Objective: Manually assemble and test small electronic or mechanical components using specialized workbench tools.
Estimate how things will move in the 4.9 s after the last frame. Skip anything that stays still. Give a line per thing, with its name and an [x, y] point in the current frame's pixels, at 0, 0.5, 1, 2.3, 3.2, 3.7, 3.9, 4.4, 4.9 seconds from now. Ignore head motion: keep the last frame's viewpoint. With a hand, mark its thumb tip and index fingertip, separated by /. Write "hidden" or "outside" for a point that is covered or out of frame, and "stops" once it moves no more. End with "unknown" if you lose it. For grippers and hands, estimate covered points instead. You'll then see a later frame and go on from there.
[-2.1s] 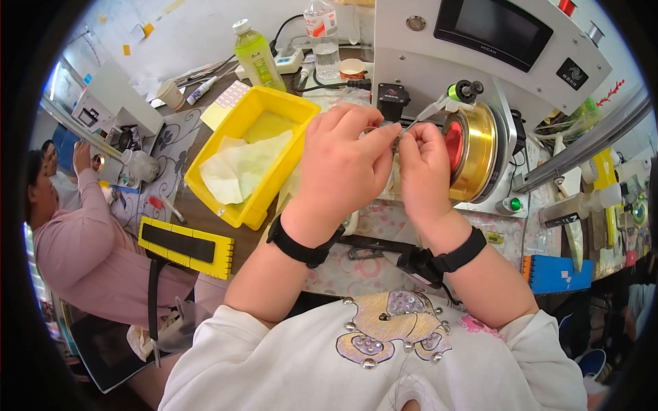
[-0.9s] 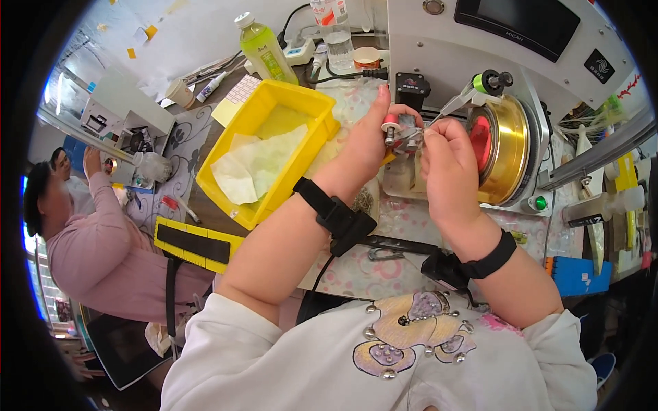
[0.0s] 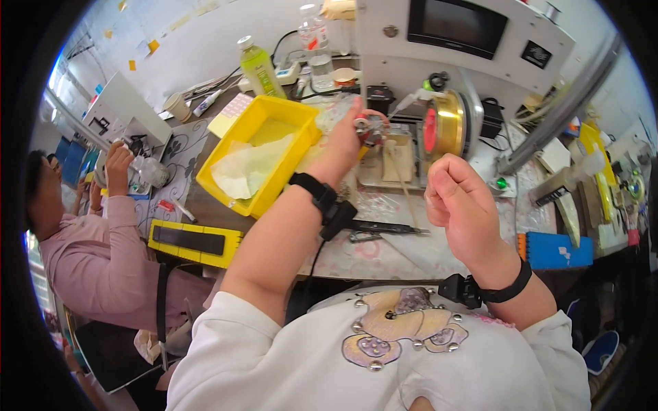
left hand: [353, 97]/[383, 118] [359, 127]/[366, 123] [409, 158]/[404, 146] [346, 121]/[343, 130] [333, 123]/[340, 124] [332, 124]/[339, 123] [324, 123]/[334, 125] [370, 131]/[369, 127] [369, 120]/[371, 125]
right hand: [438, 172]/[436, 190] [511, 159]/[514, 174] [458, 140]/[449, 140] [464, 141]/[457, 143] [540, 159]/[541, 163] [536, 155]/[536, 161] [521, 156]/[525, 159] [536, 158]/[531, 150] [532, 154]/[533, 152]

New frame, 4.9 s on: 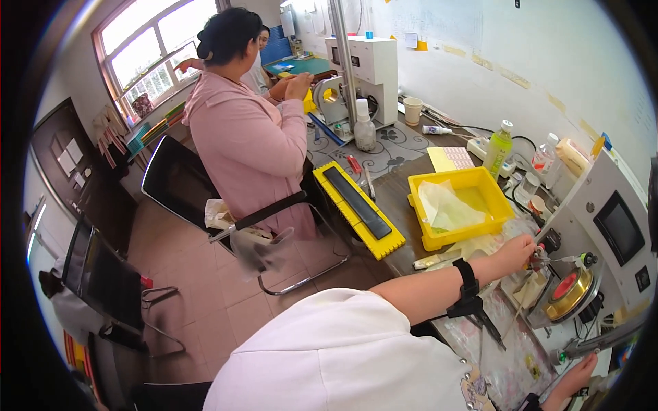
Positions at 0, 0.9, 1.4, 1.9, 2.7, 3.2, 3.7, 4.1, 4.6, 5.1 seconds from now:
left hand: [535, 249]/[532, 253] [536, 249]/[527, 253] [535, 222]/[534, 220] [552, 261]/[546, 261] [558, 259]/[552, 260] [547, 277]/[547, 271] [504, 320]/[513, 312] [490, 327]/[499, 321] [496, 303]/[501, 302] [495, 319]/[499, 317]

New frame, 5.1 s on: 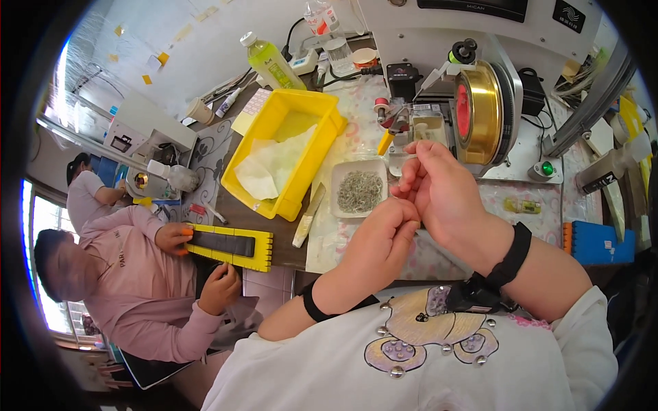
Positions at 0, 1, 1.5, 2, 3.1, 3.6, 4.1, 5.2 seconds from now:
left hand: [413, 226]/[415, 221] [410, 109]/[417, 121] [377, 111]/[376, 99] [438, 178]/[432, 165] [439, 177]/[430, 166] [414, 177]/[422, 170] [400, 181]/[412, 181] [404, 185]/[411, 178]
right hand: [419, 148]/[407, 152] [417, 116]/[418, 123] [413, 155]/[410, 144] [469, 181]/[452, 170] [458, 193]/[449, 184] [459, 208]/[446, 192] [460, 216]/[448, 196] [474, 218]/[455, 196]

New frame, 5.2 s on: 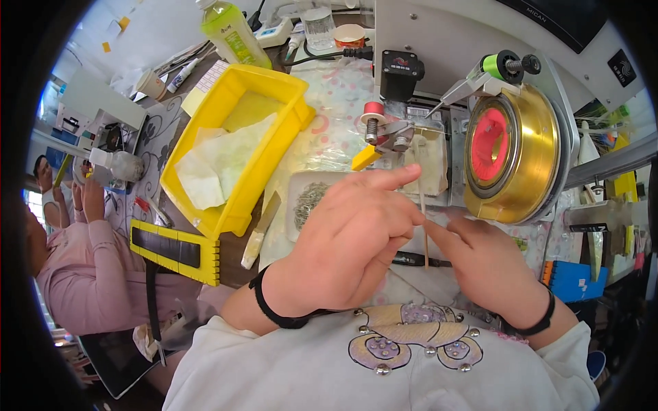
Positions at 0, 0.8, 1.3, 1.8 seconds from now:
left hand: [389, 231]/[404, 230] [393, 224]/[408, 226] [387, 214]/[407, 213] [335, 132]/[348, 139]
right hand: [460, 258]/[443, 230] [537, 243]/[550, 203] [511, 281]/[531, 244] [500, 285]/[519, 250]

